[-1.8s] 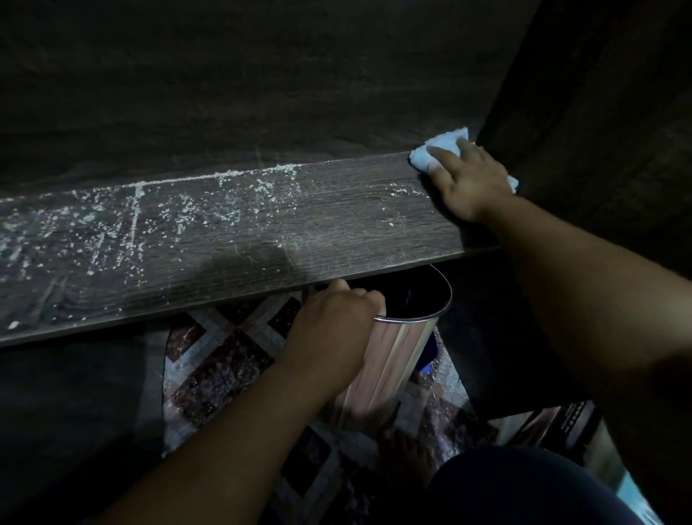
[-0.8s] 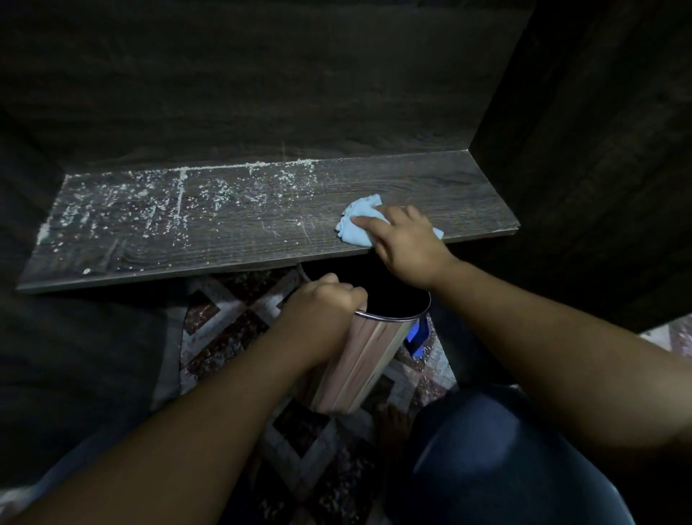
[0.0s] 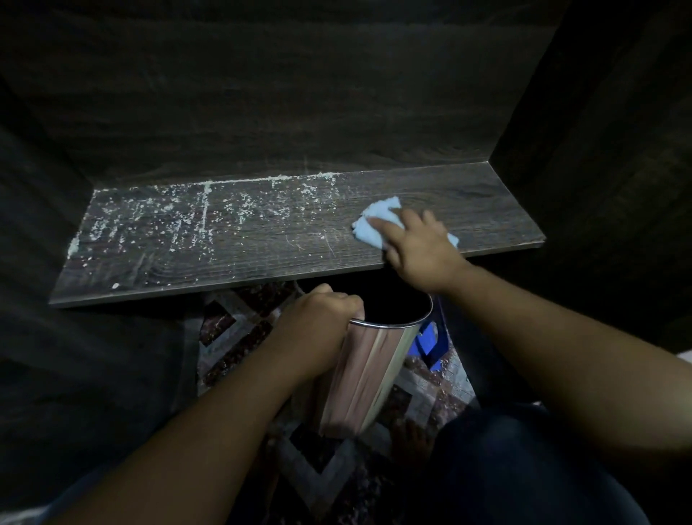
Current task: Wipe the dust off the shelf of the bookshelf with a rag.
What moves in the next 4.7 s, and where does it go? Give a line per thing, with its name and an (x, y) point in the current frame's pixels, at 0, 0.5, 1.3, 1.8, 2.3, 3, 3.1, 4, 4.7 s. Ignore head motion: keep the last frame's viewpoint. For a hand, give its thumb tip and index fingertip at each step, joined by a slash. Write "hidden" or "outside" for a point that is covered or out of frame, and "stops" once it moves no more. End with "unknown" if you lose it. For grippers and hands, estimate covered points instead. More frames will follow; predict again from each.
light blue rag: (383, 222) (491, 193) (437, 167) (360, 171) (342, 220) (340, 169) (340, 173) (356, 237) (335, 266)
wood-patterned waste bin: (365, 349) (376, 340) (389, 326) (359, 332) (342, 339) (341, 338) (345, 340) (347, 367) (334, 377)
left hand: (333, 326)/(360, 324) (351, 315)/(371, 313) (371, 303)/(382, 297) (338, 309)/(356, 301) (320, 317)/(337, 314) (307, 318)/(341, 308) (310, 319)/(342, 308) (324, 341)/(341, 331) (306, 348)/(332, 331)
right hand: (386, 243)/(374, 219) (478, 203)/(489, 180) (416, 179)/(432, 158) (349, 184)/(353, 157) (357, 234)/(339, 214) (345, 196)/(331, 171) (344, 194)/(331, 172) (380, 251)/(351, 232) (362, 286)/(332, 270)

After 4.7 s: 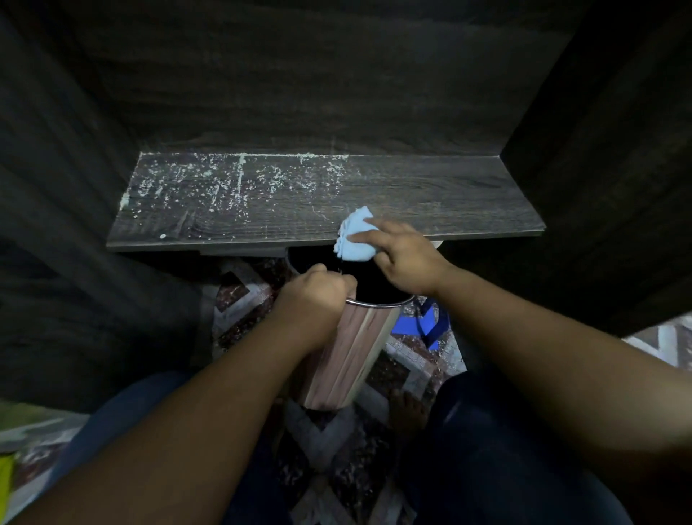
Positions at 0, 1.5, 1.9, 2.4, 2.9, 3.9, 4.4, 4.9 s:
light blue rag: (357, 235) (354, 137) (357, 163) (366, 205) (421, 162) (387, 235) (354, 215) (372, 225)
wood-patterned waste bin: (353, 327) (362, 306) (362, 304) (365, 307) (364, 306) (356, 330) stops
left hand: (330, 300)/(352, 289) (341, 283)/(359, 279) (341, 284)/(358, 277) (350, 284)/(365, 281) (350, 287)/(363, 284) (331, 309)/(354, 304) (328, 305)/(351, 298) (332, 307)/(351, 298)
right hand: (380, 253)/(353, 239) (365, 157)/(345, 131) (373, 174)/(353, 153) (380, 213)/(359, 195) (423, 170)/(424, 153) (406, 243)/(383, 217) (364, 239)/(345, 212) (386, 247)/(372, 224)

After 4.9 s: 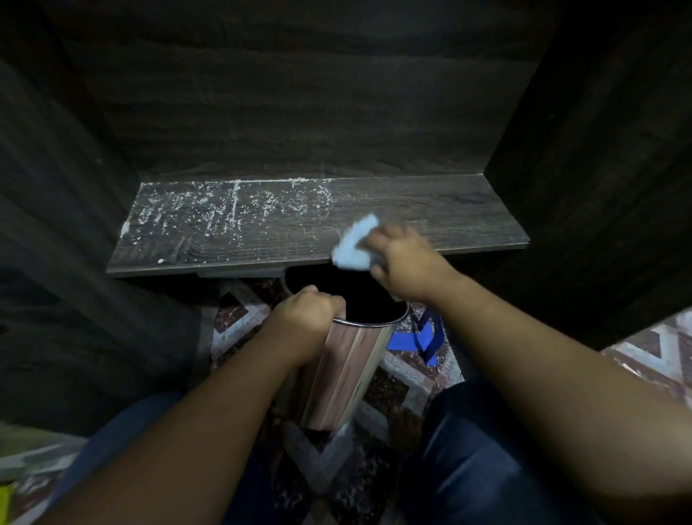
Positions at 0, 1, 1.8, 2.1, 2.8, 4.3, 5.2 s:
light blue rag: (358, 244) (376, 231) (389, 234) (394, 235) (329, 158) (362, 232) (345, 238)
wood-patterned waste bin: (345, 344) (349, 335) (361, 315) (360, 312) (347, 305) (343, 319) (344, 327)
left hand: (322, 324)/(341, 315) (329, 317)/(344, 315) (368, 246)/(370, 215) (379, 255)/(380, 222) (310, 167)/(316, 152) (334, 245)/(347, 228) (336, 254)/(333, 233)
right hand: (372, 264)/(359, 243) (397, 281)/(375, 245) (382, 317)/(381, 314) (386, 345)/(379, 332) (377, 338)/(371, 334) (371, 329)/(361, 324) (363, 333)/(349, 322)

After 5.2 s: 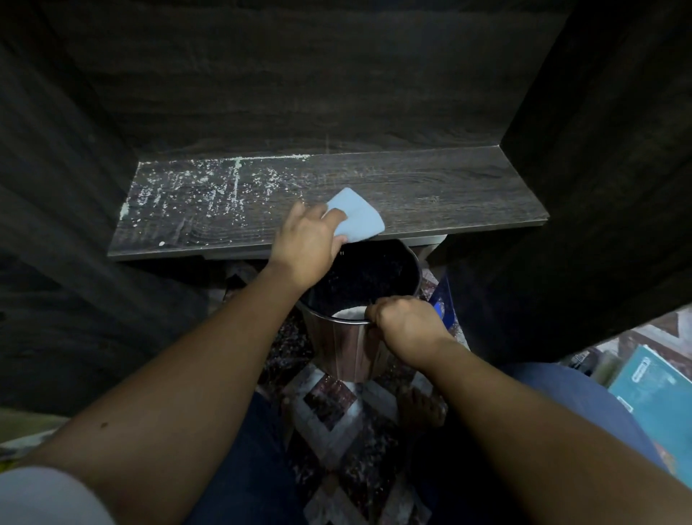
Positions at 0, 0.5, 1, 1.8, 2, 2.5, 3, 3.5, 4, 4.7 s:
light blue rag: (353, 217) (364, 229) (352, 219) (330, 161) (326, 145) (331, 154) (341, 180) (354, 223) (334, 217) (350, 229)
wood-patterned waste bin: (353, 310) (357, 315) (357, 309) (337, 300) (336, 294) (338, 294) (336, 297) (338, 314) (337, 317) (344, 318)
left hand: (343, 234)/(340, 212) (344, 253)/(353, 222) (331, 254)/(338, 219) (304, 180)/(311, 155) (300, 156)/(307, 139) (317, 167)/(319, 151) (331, 197)/(334, 180) (329, 247)/(342, 224) (310, 247)/(318, 219) (335, 251)/(335, 228)
right hand: (372, 316)/(358, 305) (383, 319)/(373, 314) (377, 316)/(372, 312) (358, 307)/(355, 298) (354, 302)/(350, 294) (356, 306)/(353, 301) (358, 307)/(353, 303) (360, 323)/(358, 318) (359, 324)/(356, 319) (365, 324)/(360, 318)

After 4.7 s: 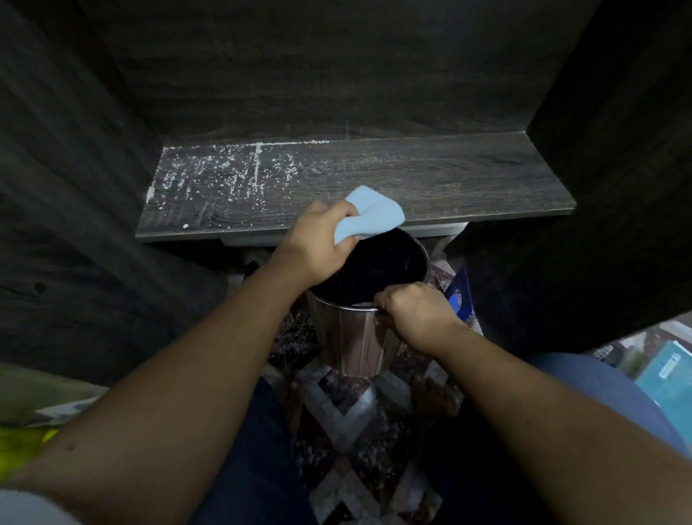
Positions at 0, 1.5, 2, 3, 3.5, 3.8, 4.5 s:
light blue rag: (369, 214) (165, 176) (174, 193) (318, 155) (338, 192) (347, 216) (322, 202)
wood-patterned waste bin: (361, 303) (314, 291) (321, 296) (337, 289) (340, 290) (342, 295) (345, 294)
left hand: (354, 236)/(354, 213) (177, 208)/(155, 193) (188, 212)/(164, 188) (295, 178)/(303, 144) (326, 211)/(334, 185) (322, 232)/(347, 211) (313, 230)/(318, 192)
right hand: (382, 310)/(376, 304) (348, 332)/(333, 312) (341, 305)/(339, 300) (357, 298)/(345, 291) (359, 303)/(358, 299) (361, 307)/(356, 302) (366, 304)/(361, 303)

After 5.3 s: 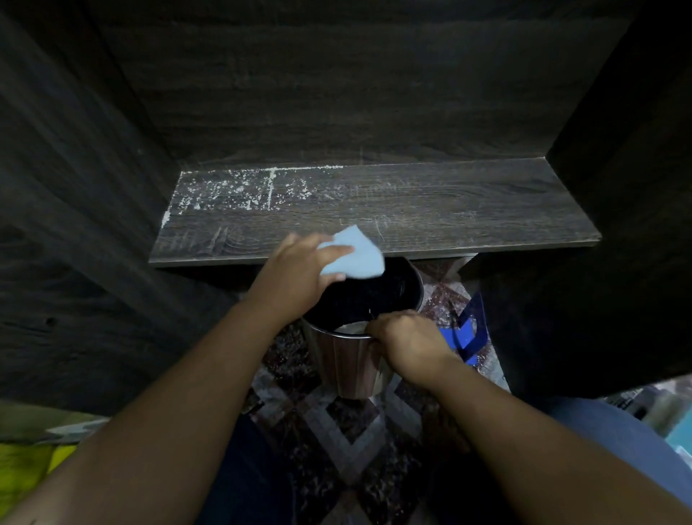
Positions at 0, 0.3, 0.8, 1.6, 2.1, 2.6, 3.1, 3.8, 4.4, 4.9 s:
light blue rag: (353, 254) (340, 183) (333, 158) (340, 174) (349, 207) (361, 247) (338, 214) (344, 246) (186, 170) (184, 198)
wood-patterned waste bin: (356, 327) (349, 320) (351, 314) (351, 317) (351, 320) (350, 334) (345, 338) (347, 330) (315, 322) (326, 323)
left hand: (342, 269)/(353, 237) (326, 202)/(329, 174) (309, 168)/(311, 162) (330, 173)/(333, 163) (342, 219)/(340, 199) (352, 267)/(353, 235) (334, 240)/(321, 209) (343, 264)/(329, 233) (193, 194)/(183, 167) (204, 210)/(176, 214)
right hand: (377, 337)/(372, 331) (371, 333)/(370, 329) (373, 328)/(365, 322) (373, 331)/(365, 325) (376, 332)/(370, 327) (376, 345)/(369, 338) (375, 349)/(365, 345) (367, 339)/(365, 335) (340, 329)/(336, 326) (351, 336)/(348, 335)

